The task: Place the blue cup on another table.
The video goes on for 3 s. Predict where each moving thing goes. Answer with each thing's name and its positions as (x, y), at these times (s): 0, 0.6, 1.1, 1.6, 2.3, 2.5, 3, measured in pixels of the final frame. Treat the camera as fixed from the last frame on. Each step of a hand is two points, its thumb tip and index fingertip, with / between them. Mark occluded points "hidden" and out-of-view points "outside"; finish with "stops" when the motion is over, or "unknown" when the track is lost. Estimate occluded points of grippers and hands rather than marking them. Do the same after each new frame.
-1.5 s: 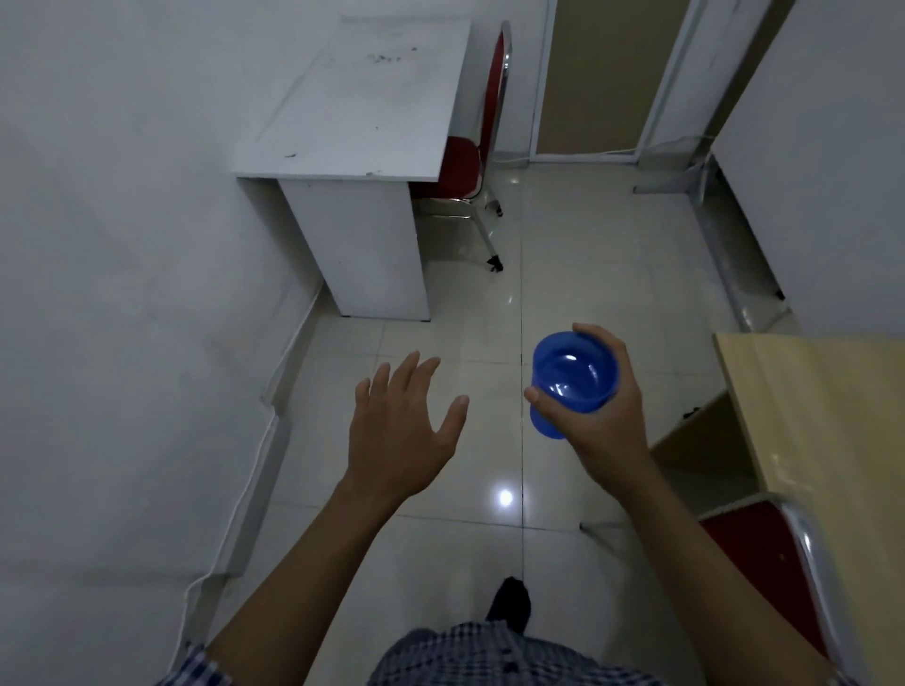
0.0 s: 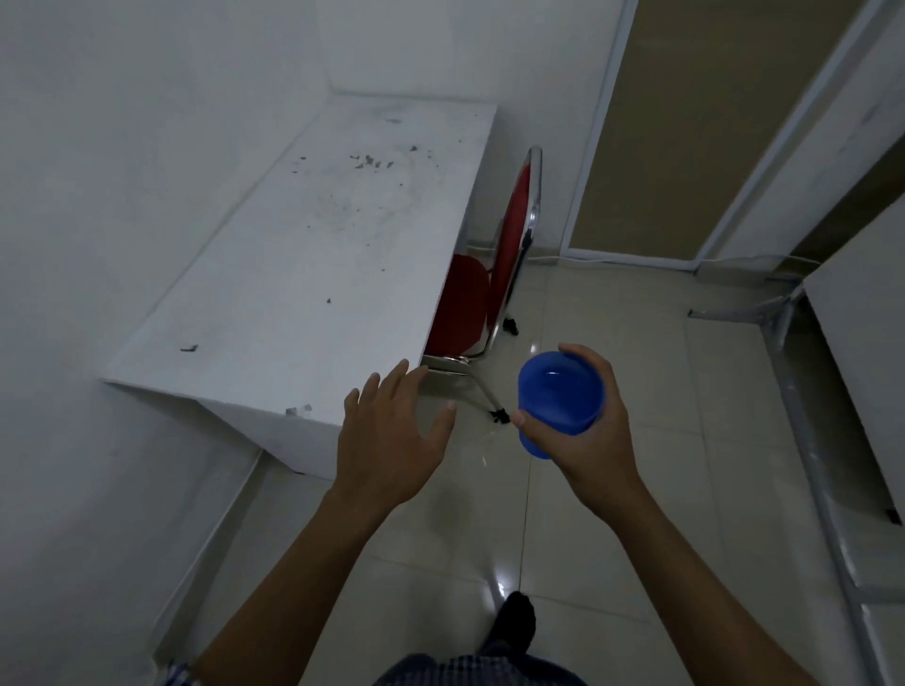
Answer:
blue plastic cup: (559, 399) (497, 216) (431, 152) (403, 149) (383, 161) (379, 162) (380, 172)
left hand: (452, 406)/(421, 368) (428, 247)/(404, 247) (392, 207)/(370, 207) (388, 222)/(365, 215) (386, 210)/(360, 199) stops
right hand: (513, 419)/(555, 349) (468, 236)/(490, 190) (414, 164)/(423, 138) (387, 161)/(395, 135) (369, 168)/(377, 151) (366, 167)/(374, 152) (368, 186)/(374, 161)

